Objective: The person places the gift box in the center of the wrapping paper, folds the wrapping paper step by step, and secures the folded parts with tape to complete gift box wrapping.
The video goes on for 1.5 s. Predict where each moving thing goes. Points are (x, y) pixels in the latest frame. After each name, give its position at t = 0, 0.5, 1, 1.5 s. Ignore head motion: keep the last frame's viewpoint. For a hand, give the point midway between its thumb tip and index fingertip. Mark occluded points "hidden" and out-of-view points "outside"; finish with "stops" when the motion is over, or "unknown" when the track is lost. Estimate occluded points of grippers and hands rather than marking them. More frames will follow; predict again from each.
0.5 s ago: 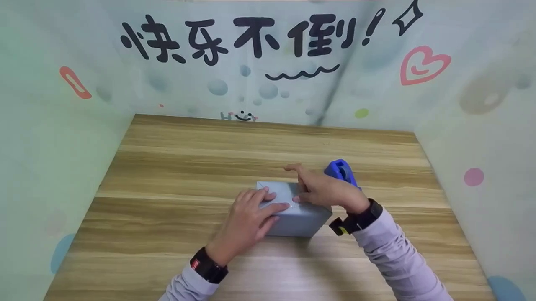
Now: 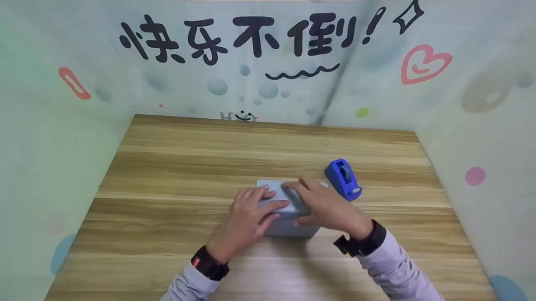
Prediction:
light blue wrapped gift box: (290, 208) (290, 203) (292, 191) (282, 203)
left hand: (282, 204) (276, 188) (279, 199) (268, 198)
right hand: (286, 197) (290, 190) (316, 179) (309, 198)

